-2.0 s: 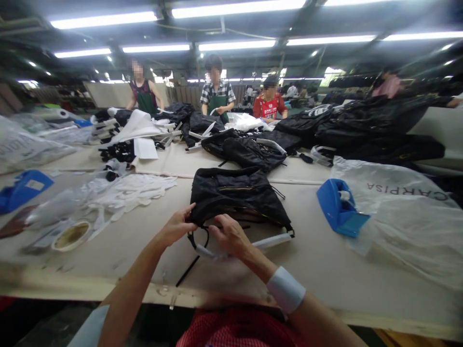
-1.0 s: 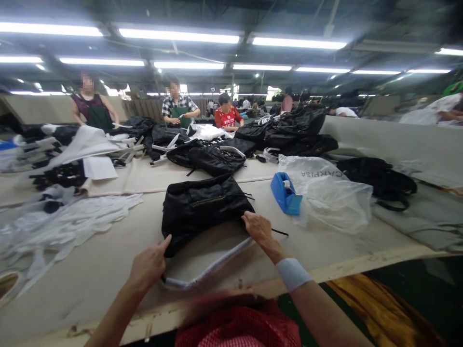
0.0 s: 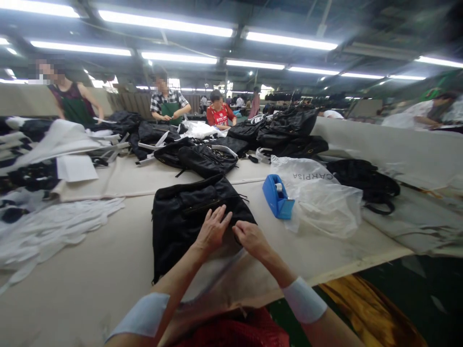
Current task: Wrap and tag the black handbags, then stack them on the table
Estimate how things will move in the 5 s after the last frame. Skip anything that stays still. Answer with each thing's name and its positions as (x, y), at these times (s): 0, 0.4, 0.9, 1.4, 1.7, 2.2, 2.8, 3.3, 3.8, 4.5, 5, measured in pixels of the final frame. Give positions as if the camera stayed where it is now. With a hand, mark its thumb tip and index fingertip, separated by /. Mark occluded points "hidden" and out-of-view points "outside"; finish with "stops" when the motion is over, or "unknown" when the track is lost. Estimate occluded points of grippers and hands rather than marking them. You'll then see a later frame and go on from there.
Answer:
black handbag with white-wrapped handle: (194, 218) (196, 218) (194, 217) (196, 220) (197, 221) (196, 215) (192, 211) (204, 216) (206, 217) (200, 200) (198, 193)
left hand: (221, 227)/(232, 215) (228, 232)/(237, 226) (221, 227)/(223, 225) (224, 235)/(228, 228) (227, 239)/(235, 234) (239, 226)/(245, 231) (262, 209)/(259, 213) (234, 240)/(240, 232) (229, 235)/(233, 241) (156, 202)/(166, 200) unknown
right hand: (237, 225)/(236, 233) (221, 256)/(221, 264) (248, 256)/(251, 266) (236, 246)/(233, 249) (251, 239)/(247, 238) (241, 238)/(235, 240) (240, 236)/(236, 239) (246, 236)/(244, 241) (283, 231)/(281, 235) (235, 189)/(227, 189) (241, 177)/(232, 177)

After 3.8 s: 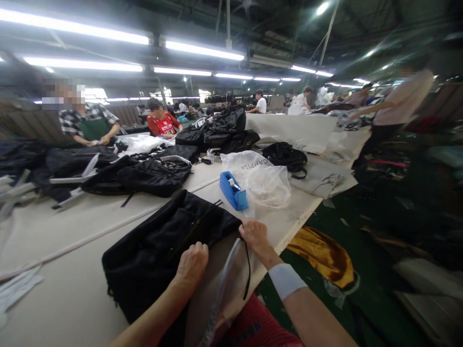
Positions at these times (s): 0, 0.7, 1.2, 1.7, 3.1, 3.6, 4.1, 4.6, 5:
black handbag with white-wrapped handle: (166, 246) (149, 233) (142, 228) (197, 293) hidden (183, 269) (188, 285) (169, 295) (181, 286)
small white paper piece: hidden hidden hidden hidden hidden hidden (209, 212) (147, 256) (200, 220)
left hand: (196, 253)/(202, 257) (78, 265)/(98, 254) unknown
right hand: (243, 224)/(244, 228) (187, 205)/(180, 207) (187, 193)/(177, 195) (190, 200)/(190, 202) (257, 194)/(254, 196) (268, 192)/(267, 196) (200, 220)/(202, 215) (142, 258)/(154, 252) (194, 220)/(200, 217)

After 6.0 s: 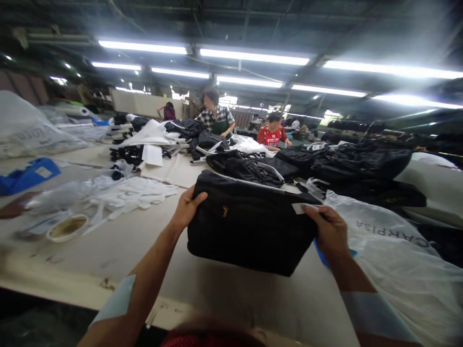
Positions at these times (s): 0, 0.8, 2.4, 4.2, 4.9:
black handbag with white-wrapped handle: (250, 226) (247, 253) (248, 233) stops
small white paper piece: (300, 208) hidden hidden (210, 250) (212, 249)
left hand: (208, 194)/(208, 188) (207, 243)/(204, 250) (219, 256)/(221, 255) (215, 254)/(213, 252) (216, 253)/(212, 254)
right hand: (307, 208)/(313, 211) (287, 267)/(290, 265) (217, 263)/(214, 249) (211, 241)/(215, 243) (213, 240)/(215, 242)

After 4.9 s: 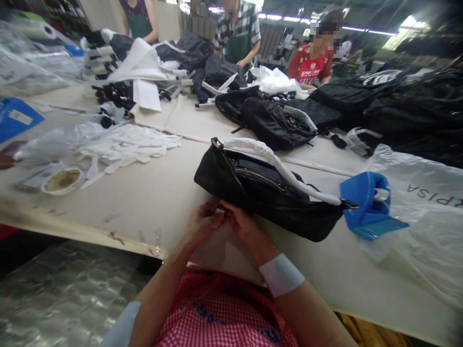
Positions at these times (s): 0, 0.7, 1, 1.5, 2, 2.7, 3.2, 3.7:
small white paper piece: (219, 211) (220, 211) (221, 211) (221, 211) (223, 209) (221, 202) (221, 203) hidden
left hand: (224, 216)/(220, 215) (228, 209)/(222, 212) (231, 204)/(223, 207) (231, 202)/(228, 204) (229, 199)/(226, 197) (227, 198)/(225, 194) (225, 196)/(223, 193) (226, 195)/(221, 188)
right hand: (221, 202)/(223, 202) (220, 203)/(223, 206) (227, 202)/(223, 204) (228, 210)/(226, 210) (236, 206)/(230, 202) (236, 201)/(230, 199) (227, 196)/(222, 200) (224, 193)/(223, 192)

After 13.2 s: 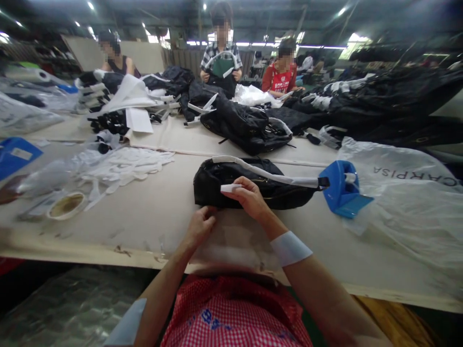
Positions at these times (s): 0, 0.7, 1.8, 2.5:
black handbag with white-wrapped handle: (253, 185) (250, 186) (209, 188) (208, 181)
small white paper piece: (231, 188) hidden hidden (228, 213)
left hand: (214, 221)/(219, 213) (233, 208)/(225, 213) (224, 199)/(227, 205) (217, 193)/(221, 202)
right hand: (232, 189)/(236, 188) (253, 210)/(250, 212) (189, 244)/(195, 242) (230, 212)/(234, 204)

